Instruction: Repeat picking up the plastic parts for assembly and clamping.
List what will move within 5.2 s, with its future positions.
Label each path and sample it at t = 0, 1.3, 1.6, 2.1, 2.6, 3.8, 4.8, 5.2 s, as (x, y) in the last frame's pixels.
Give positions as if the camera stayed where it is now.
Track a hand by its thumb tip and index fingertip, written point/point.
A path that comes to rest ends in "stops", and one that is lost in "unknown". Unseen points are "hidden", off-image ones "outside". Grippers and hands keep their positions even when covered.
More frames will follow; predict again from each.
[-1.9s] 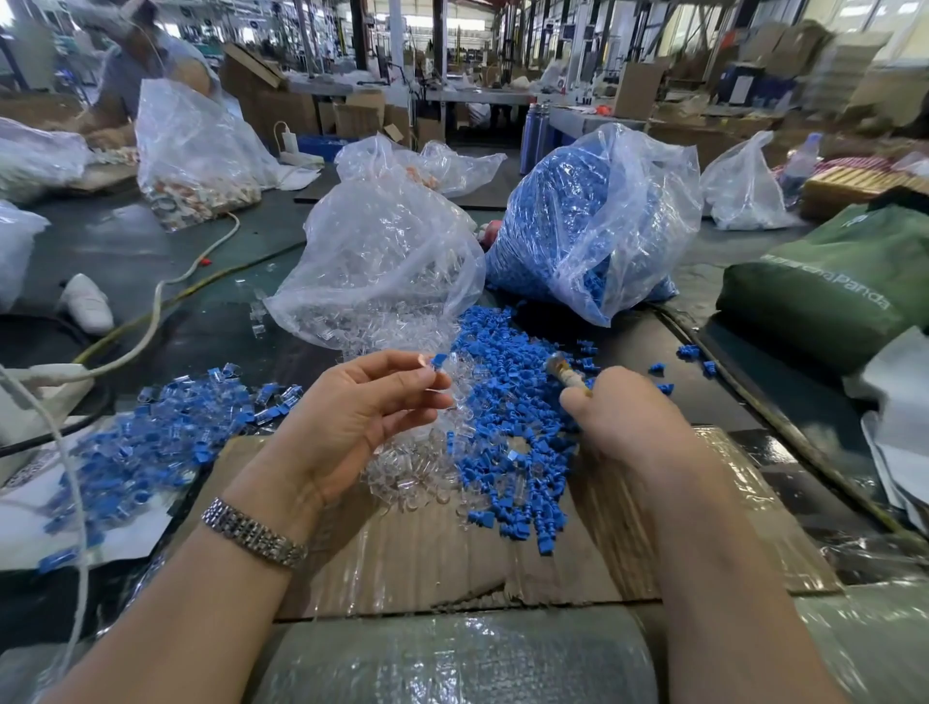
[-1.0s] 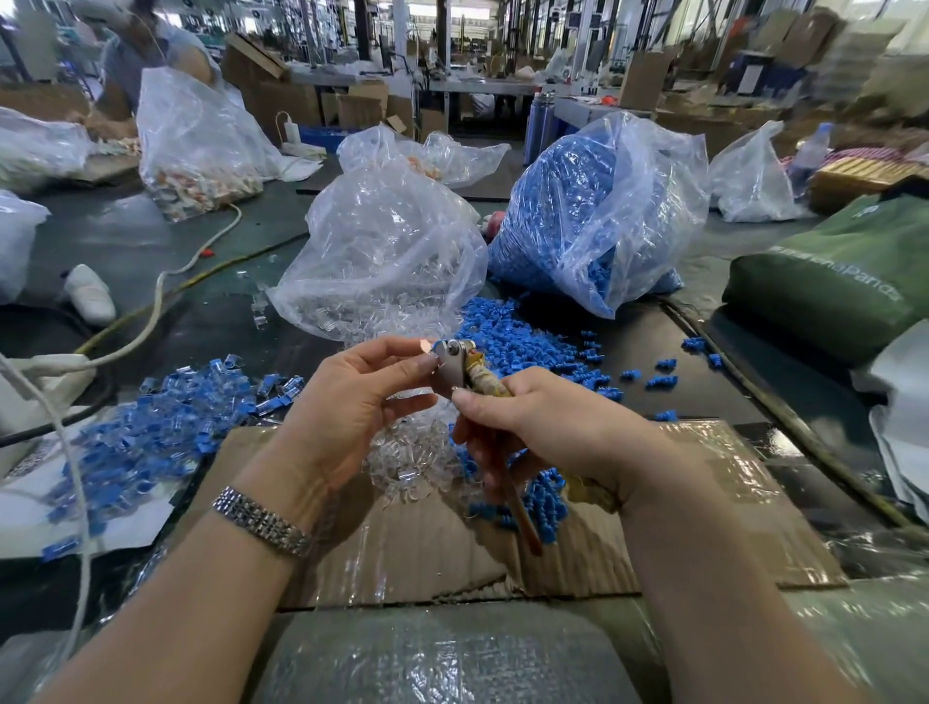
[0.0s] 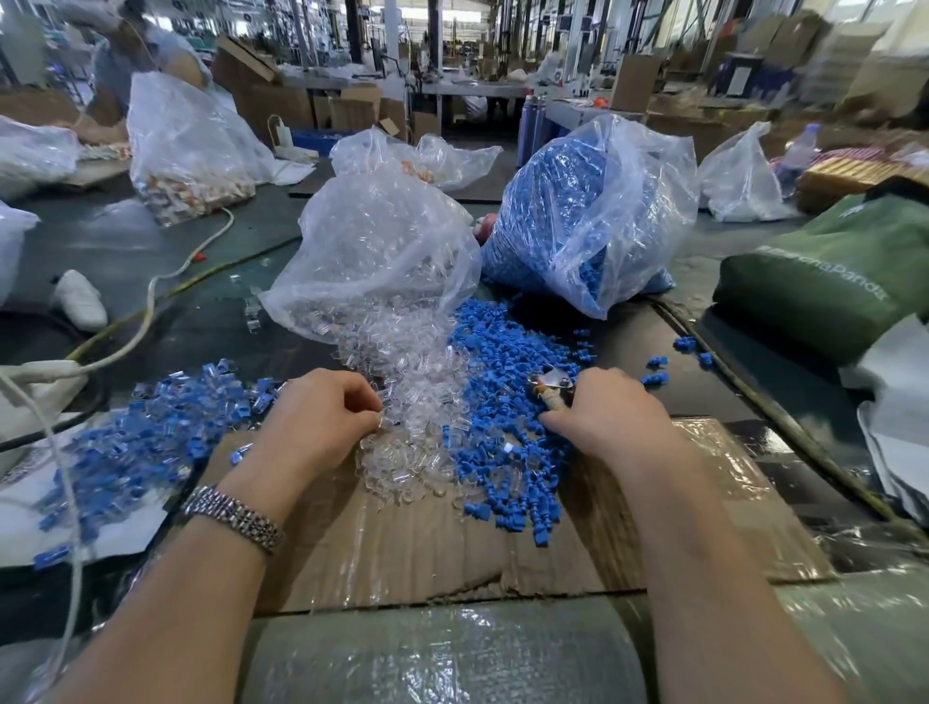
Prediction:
pliers with taped and red handles: (557, 396) hidden hidden (653, 434) (653, 434) (550, 398) (490, 402) (487, 401)
small clear plastic part: hidden (446, 388) (441, 403) (438, 381) (448, 382) (427, 364) (436, 357) (436, 361)
small blue plastic part: hidden (471, 377) (468, 371) (448, 385) (450, 378) (435, 360) (441, 352) (440, 355)
left hand: (379, 414)/(381, 410) (435, 398)/(446, 386) (448, 418)/(437, 338) (449, 409)/(441, 337) (450, 397)/(457, 371) (424, 377)/(433, 364) (434, 368)/(443, 351) (435, 373)/(438, 357)
right hand: (543, 415)/(579, 413) (471, 381)/(470, 379) (472, 372)/(471, 370) (453, 382)/(451, 384) (452, 376)/(453, 379) (551, 410)/(582, 415) (456, 410)/(457, 438) (446, 400)/(458, 448)

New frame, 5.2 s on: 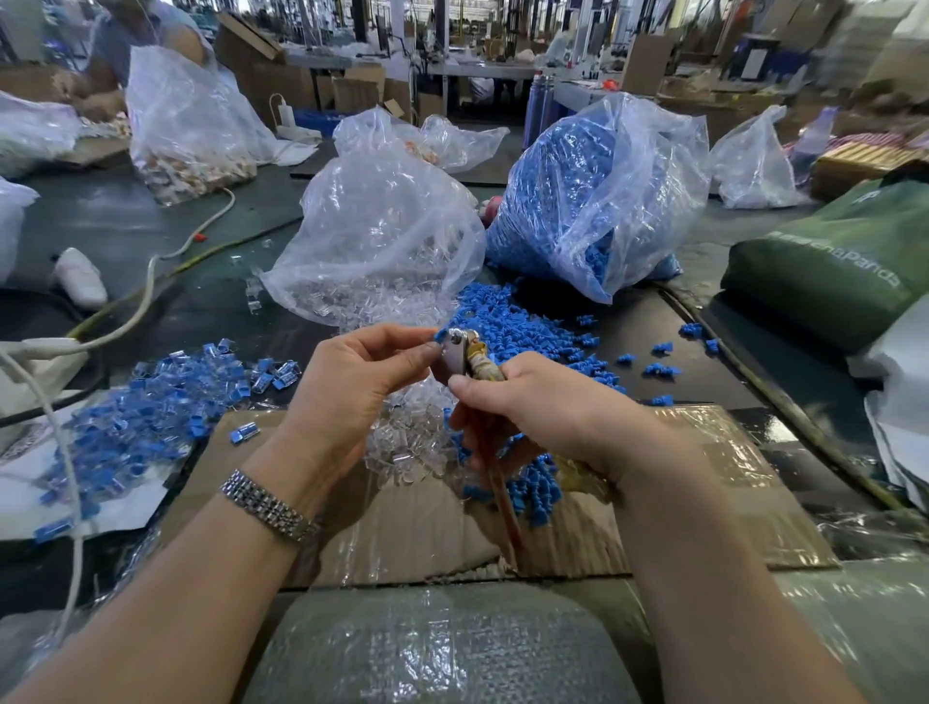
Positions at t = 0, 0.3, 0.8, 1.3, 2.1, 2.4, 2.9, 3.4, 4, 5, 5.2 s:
pliers with taped and red handles: (488, 380) (487, 377) (520, 337) (504, 330) (578, 374) (560, 368) (675, 417) stops
small clear plastic part: (437, 341) (436, 339) (460, 359) (459, 355) hidden hidden hidden hidden hidden hidden hidden
small blue plastic part: (441, 335) (439, 335) (467, 358) (465, 353) hidden hidden hidden hidden hidden hidden hidden
small clear plastic part: hidden hidden hidden hidden hidden hidden (388, 400) (375, 365) (448, 355) (446, 361) (447, 363)
small blue plastic part: hidden hidden hidden hidden hidden hidden hidden (530, 390) (452, 360) stops
left hand: (436, 354)/(439, 338) (434, 351)/(441, 332) (453, 369)/(472, 351) (455, 370)/(467, 350) (341, 387)/(356, 372) (388, 406)/(389, 393) (396, 407)/(387, 393) (376, 381)/(379, 354) (435, 379)/(443, 344) (441, 382)/(457, 361) (441, 382)/(456, 359)
right hand: (447, 381)/(458, 429) (446, 369)/(457, 429) (475, 355)/(483, 367) (473, 350)/(480, 363) (557, 389)/(600, 385) (546, 378)/(559, 363) (521, 414)/(528, 415) (534, 388)/(522, 385) (463, 356)/(459, 353) (464, 366)/(462, 364) (466, 365)/(462, 364)

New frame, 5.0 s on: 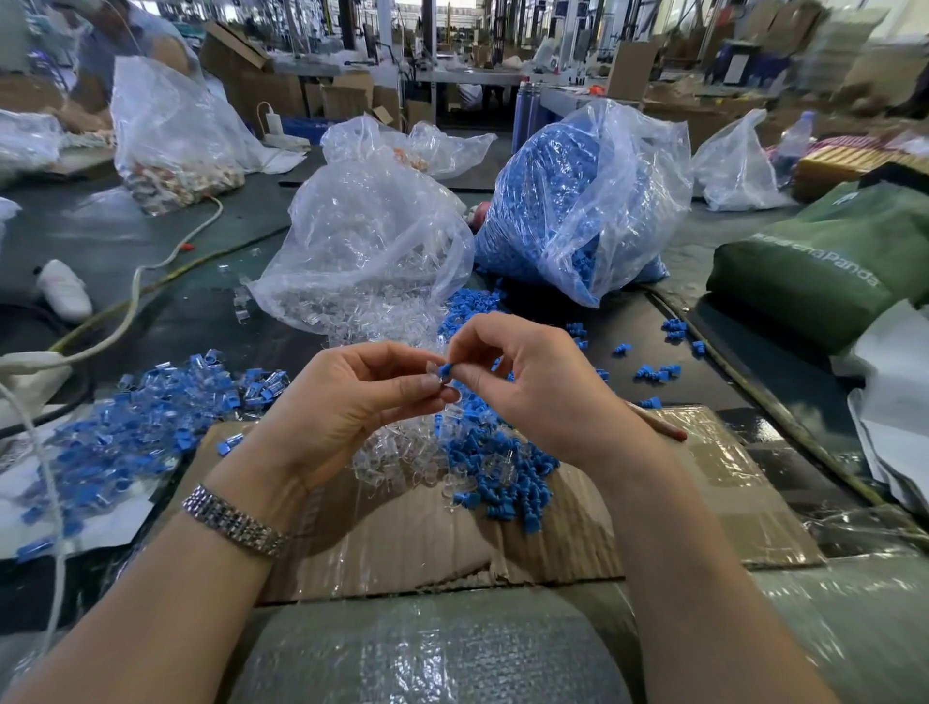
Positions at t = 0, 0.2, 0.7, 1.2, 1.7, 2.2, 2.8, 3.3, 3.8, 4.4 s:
pliers with taped and red handles: (647, 417) (647, 417) (562, 388) (558, 348) (478, 390) (469, 383) (549, 377) (554, 377) (571, 411) (594, 459)
small clear plastic part: (436, 370) (436, 372) (425, 359) (400, 336) (410, 343) (410, 345) hidden hidden hidden hidden
small blue plastic part: (446, 372) (445, 373) (433, 355) (409, 331) (419, 338) (417, 342) hidden hidden hidden hidden
small clear plastic part: hidden hidden hidden hidden hidden hidden (349, 409) (384, 396) (425, 380) (439, 373)
left hand: (431, 391)/(446, 369) (431, 391)/(445, 368) (419, 372)/(428, 354) (402, 351)/(407, 334) (413, 358)/(414, 336) (411, 353)/(413, 337) (352, 378)/(338, 384) (349, 392)/(343, 392) (413, 387)/(408, 371) (438, 389)/(452, 368)
right hand: (453, 375)/(452, 372) (456, 373)/(452, 372) (553, 413)/(597, 398) (524, 360)/(527, 383) (447, 405)/(456, 433) (431, 383)/(454, 433) (533, 390)/(570, 395) (527, 401)/(573, 382) (528, 415)/(514, 417) (472, 353)/(463, 347)

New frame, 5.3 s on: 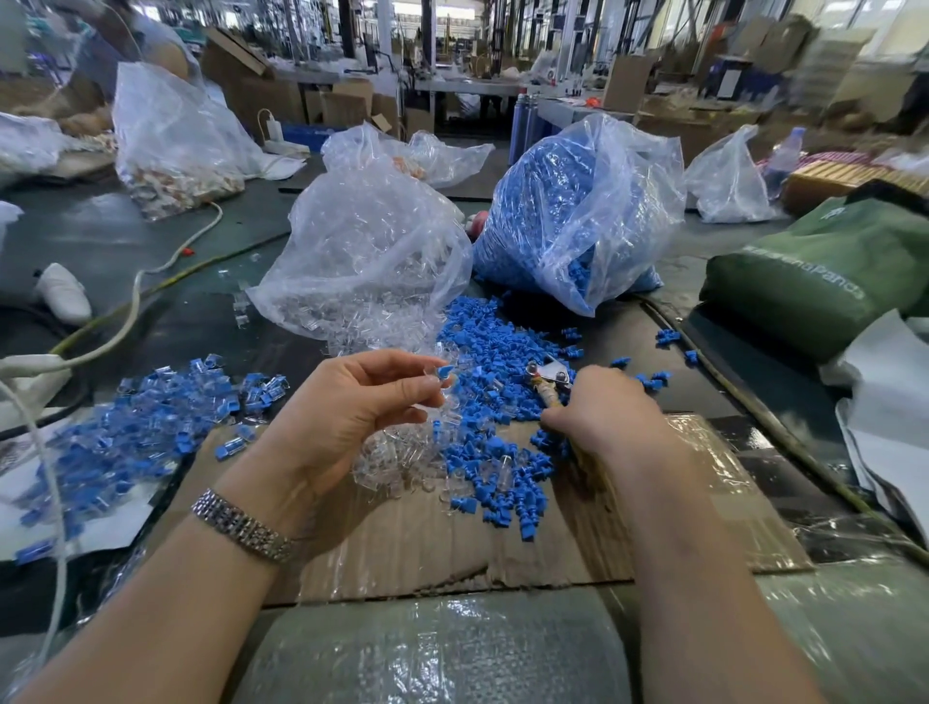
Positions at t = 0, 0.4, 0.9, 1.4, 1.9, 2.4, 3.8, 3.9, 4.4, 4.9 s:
pliers with taped and red handles: (553, 398) (533, 369) (481, 399) (475, 396) (543, 357) (556, 394) (598, 470) (598, 470) hidden hidden
small clear plastic part: (434, 375) (408, 347) (422, 355) (425, 360) (294, 413) hidden hidden hidden hidden hidden
small blue plastic part: (443, 372) (416, 341) (429, 349) (429, 354) hidden hidden hidden hidden hidden hidden
small clear plastic part: hidden hidden hidden hidden hidden hidden (434, 366) (441, 366) (445, 372) (448, 383)
small blue plastic part: hidden hidden hidden hidden hidden hidden (465, 351) (465, 349) (454, 374) (455, 383)
left hand: (433, 386)/(446, 367) (402, 360)/(417, 343) (423, 365)/(432, 346) (427, 368)/(431, 352) (300, 358)/(305, 346) (371, 389)/(375, 363) (418, 374)/(425, 359) (425, 381)/(433, 364) (439, 373)/(457, 369) (445, 396)/(460, 379)
right hand: (542, 414)/(580, 408) (497, 383)/(499, 409) (448, 411)/(456, 435) (438, 399)/(456, 447) (508, 359)/(533, 399) (546, 412)/(576, 407) (473, 359)/(468, 345) (472, 359)/(467, 342) (468, 374)/(461, 368) (466, 386)/(468, 379)

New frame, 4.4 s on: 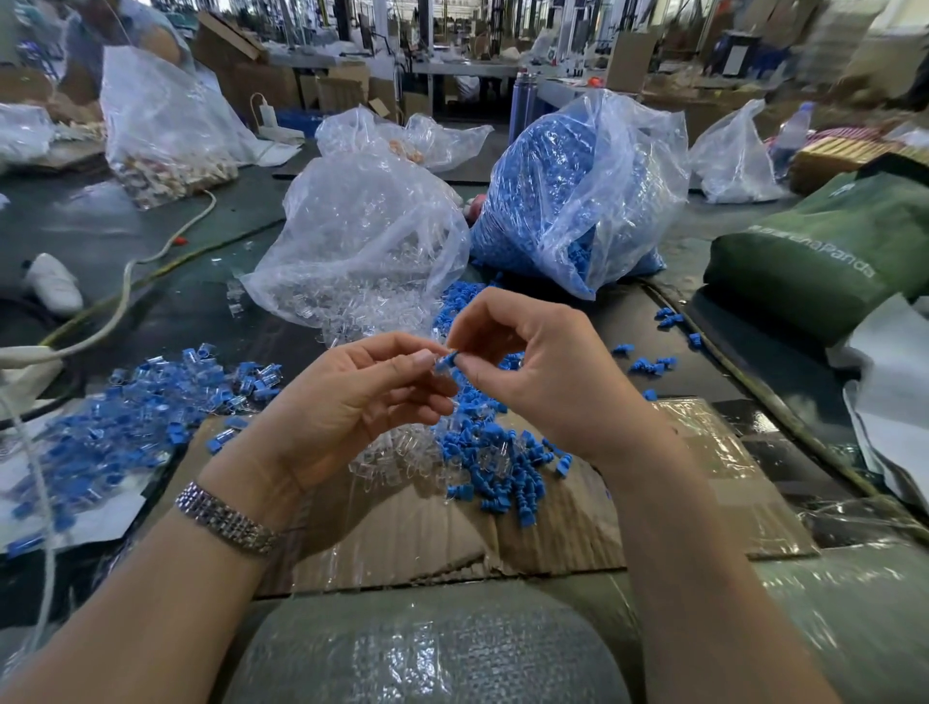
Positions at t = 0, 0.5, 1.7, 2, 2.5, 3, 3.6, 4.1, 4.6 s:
pliers with taped and red handles: hidden hidden (572, 340) (497, 375) (485, 381) (474, 374) (573, 381) (617, 402) (675, 428)
small clear plastic part: (438, 359) (442, 369) (404, 329) (417, 325) (428, 338) (414, 329) hidden hidden hidden
small blue plastic part: (447, 360) (449, 369) (412, 325) (424, 319) (434, 332) (415, 323) hidden hidden hidden
small clear plastic part: hidden hidden hidden hidden hidden hidden hidden (354, 439) (421, 367)
left hand: (432, 359)/(451, 355) (438, 383)/(454, 365) (398, 340)/(413, 324) (411, 341)/(423, 319) (425, 348)/(438, 327) (409, 340)/(419, 323) (298, 423)/(317, 407) (354, 439)/(361, 435) (409, 375)/(408, 360)
right hand: (462, 360)/(455, 354) (460, 372)/(461, 365) (543, 346)/(567, 376) (459, 385)/(477, 411) (453, 386)/(471, 419) (433, 369)/(460, 417) (563, 398)/(593, 394) (545, 443)/(552, 436) (503, 367)/(502, 365)

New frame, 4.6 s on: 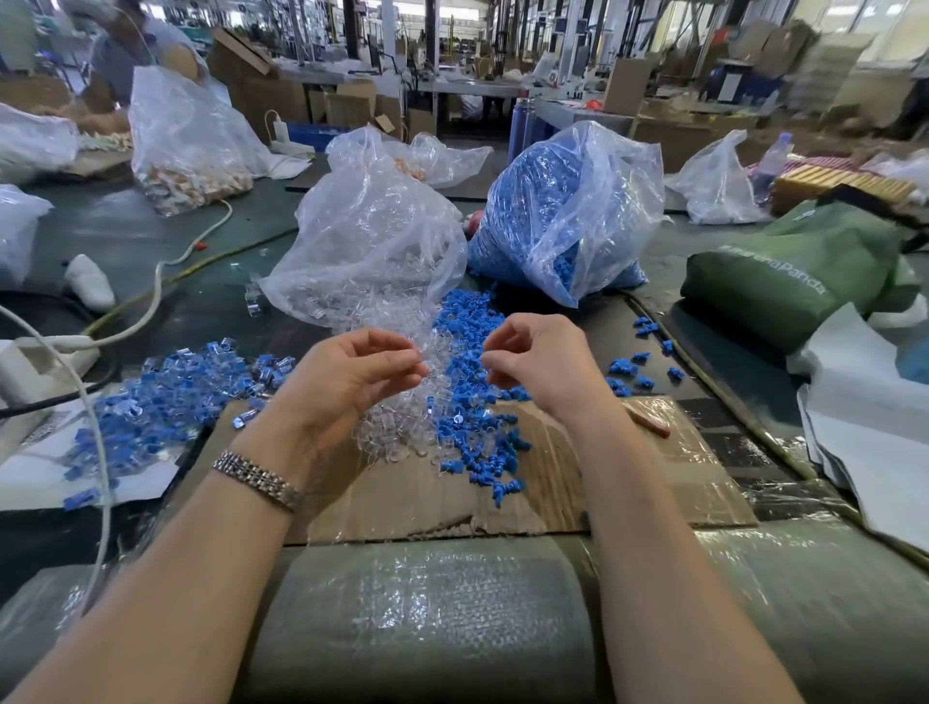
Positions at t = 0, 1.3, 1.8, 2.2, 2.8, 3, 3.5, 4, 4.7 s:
pliers with taped and red handles: (636, 414) (636, 414) (636, 414) (553, 352) (439, 362) (440, 364) (431, 358) (554, 374) (635, 421)
small clear plastic part: (421, 357) (420, 360) (420, 358) (399, 337) (390, 325) (392, 331) (387, 325) hidden hidden
small blue plastic part: (483, 354) (429, 360) (428, 355) (408, 334) (393, 320) (396, 326) (389, 320) hidden hidden
left hand: (410, 362)/(410, 351) (422, 373)/(433, 362) (416, 367)/(425, 355) (398, 347)/(408, 337) (387, 338)/(391, 320) (391, 343)/(396, 325) (382, 336)/(390, 321) (335, 369)/(343, 346) (360, 364)/(365, 357)
right hand: (491, 360)/(491, 358) (438, 361)/(432, 360) (515, 350)/(549, 327) (557, 370)/(577, 388) (418, 380)/(429, 398) (419, 377)/(430, 398) (401, 362)/(423, 399) (549, 390)/(570, 393) (513, 384)/(511, 383)

